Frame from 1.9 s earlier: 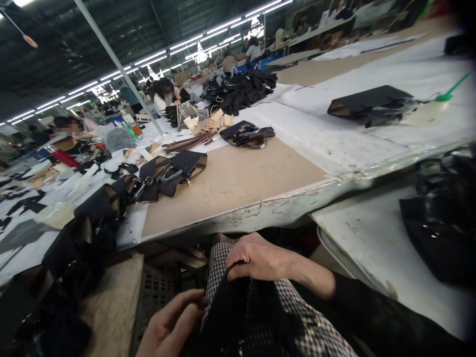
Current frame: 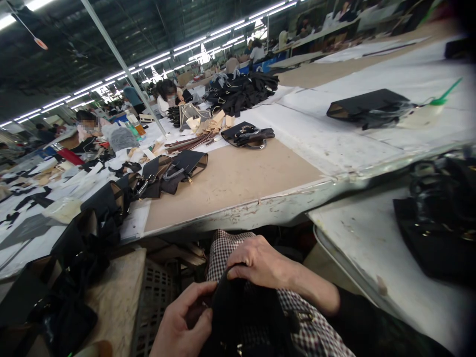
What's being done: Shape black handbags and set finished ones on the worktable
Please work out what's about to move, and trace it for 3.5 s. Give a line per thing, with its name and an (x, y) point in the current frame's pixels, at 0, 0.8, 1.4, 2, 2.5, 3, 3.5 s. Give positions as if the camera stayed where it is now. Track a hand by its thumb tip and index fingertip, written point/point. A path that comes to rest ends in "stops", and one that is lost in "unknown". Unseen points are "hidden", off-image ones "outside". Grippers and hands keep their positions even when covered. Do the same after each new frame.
black handbag with gold hardware: (245, 319) (242, 317) (242, 318) (236, 311) (235, 309) (234, 312) (232, 303)
left hand: (217, 305)/(222, 289) (218, 284)/(221, 293) (227, 269)/(218, 289) (203, 313)/(205, 288) unknown
right hand: (228, 274)/(229, 277) (226, 277)/(228, 276) (224, 278)/(231, 278) (228, 272)/(227, 269) (226, 278)/(225, 275) (225, 273)/(229, 275) (227, 251)/(223, 255)

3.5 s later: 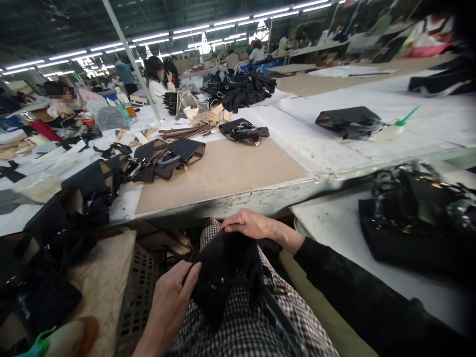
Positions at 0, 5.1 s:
black handbag with gold hardware: (184, 153) (242, 285)
right hand: (224, 230)/(220, 234) (247, 272)/(233, 259)

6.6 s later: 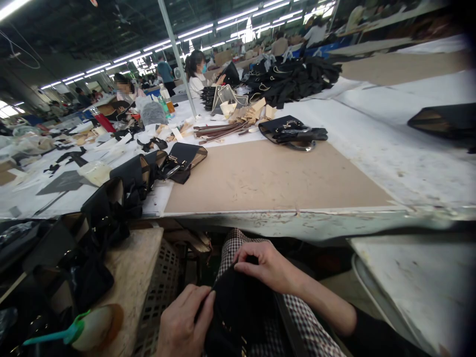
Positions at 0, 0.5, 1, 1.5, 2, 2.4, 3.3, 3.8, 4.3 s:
black handbag with gold hardware: (239, 312) (239, 314) (243, 306) (250, 318) (250, 328) (258, 351) outside outside outside
left hand: (213, 296)/(218, 294) (219, 292)/(218, 298) (222, 286)/(222, 296) (238, 273)/(232, 289) (214, 324)/(220, 317) (257, 298)/(255, 267) (272, 348)/(281, 323) (280, 305)/(272, 295) (284, 298)/(274, 295)
right hand: (236, 265)/(240, 269) (235, 267)/(239, 269) (238, 265)/(245, 269) (238, 271)/(242, 270) (245, 280)/(243, 266) (254, 283)/(247, 273) outside/(355, 339) outside outside

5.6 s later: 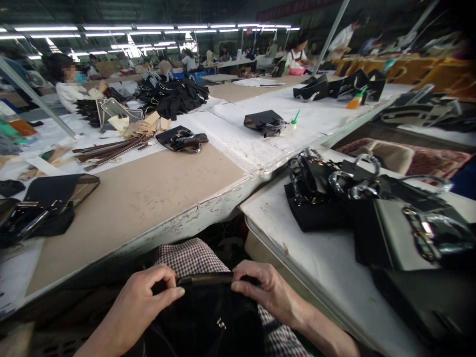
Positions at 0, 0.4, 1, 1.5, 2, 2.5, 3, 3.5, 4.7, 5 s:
black handbag with gold hardware: (210, 317) (208, 314) (203, 315) (202, 320) (202, 329) (210, 325) (209, 314) (214, 310) (180, 341) (182, 348)
left hand: (181, 285)/(169, 297) (182, 279)/(170, 291) (183, 279)/(188, 283) (182, 284)/(185, 295) (188, 291)/(190, 300) (198, 285)/(195, 296) (161, 335)/(171, 301) (178, 291)/(175, 294) outside/(168, 327) (157, 350)/(165, 331)
right hand: (233, 286)/(236, 290) (228, 276)/(235, 282) (226, 279)/(219, 285) (197, 293)/(210, 295) (201, 295)/(219, 299) (229, 302)/(208, 299) (198, 291)/(183, 293) (185, 292)/(175, 287) (185, 304)/(174, 307) (168, 322)/(165, 314)

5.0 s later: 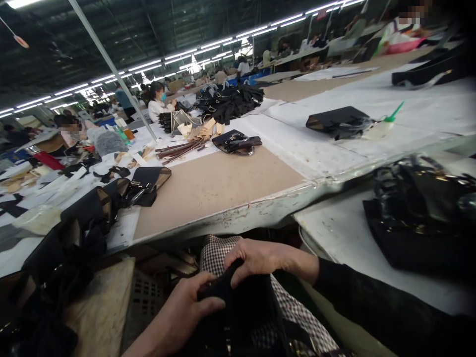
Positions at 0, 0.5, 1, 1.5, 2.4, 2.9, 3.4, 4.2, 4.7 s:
black handbag with gold hardware: (242, 312) (235, 315) (235, 316) (238, 315) (258, 332) (259, 329) (264, 332) (302, 322) (306, 317)
left hand: (223, 303)/(227, 294) (220, 285)/(211, 302) (223, 283)/(213, 302) (200, 319)/(199, 334) (240, 285)/(234, 295) (233, 312)/(229, 302) (234, 286)/(227, 298) (311, 289)/(323, 274) (316, 283)/(314, 285)
right hand: (231, 287)/(226, 282) (223, 281)/(227, 284) (227, 280)/(229, 286) (240, 272)/(251, 278) (249, 278)/(258, 287) (246, 278)/(256, 286) (245, 277)/(250, 283) (346, 315)/(330, 322) (343, 302)/(353, 333)

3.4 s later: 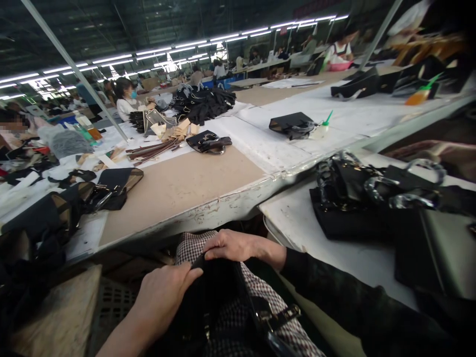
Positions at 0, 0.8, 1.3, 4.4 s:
black handbag with gold hardware: (219, 300) (246, 285) (251, 281) (214, 256)
left hand: (196, 269)/(191, 281) (254, 258)/(264, 246) (260, 253)/(260, 256) (190, 241)/(196, 249)
right hand: (205, 259)/(210, 264) (277, 273)/(268, 281) (277, 264)/(282, 285) unknown

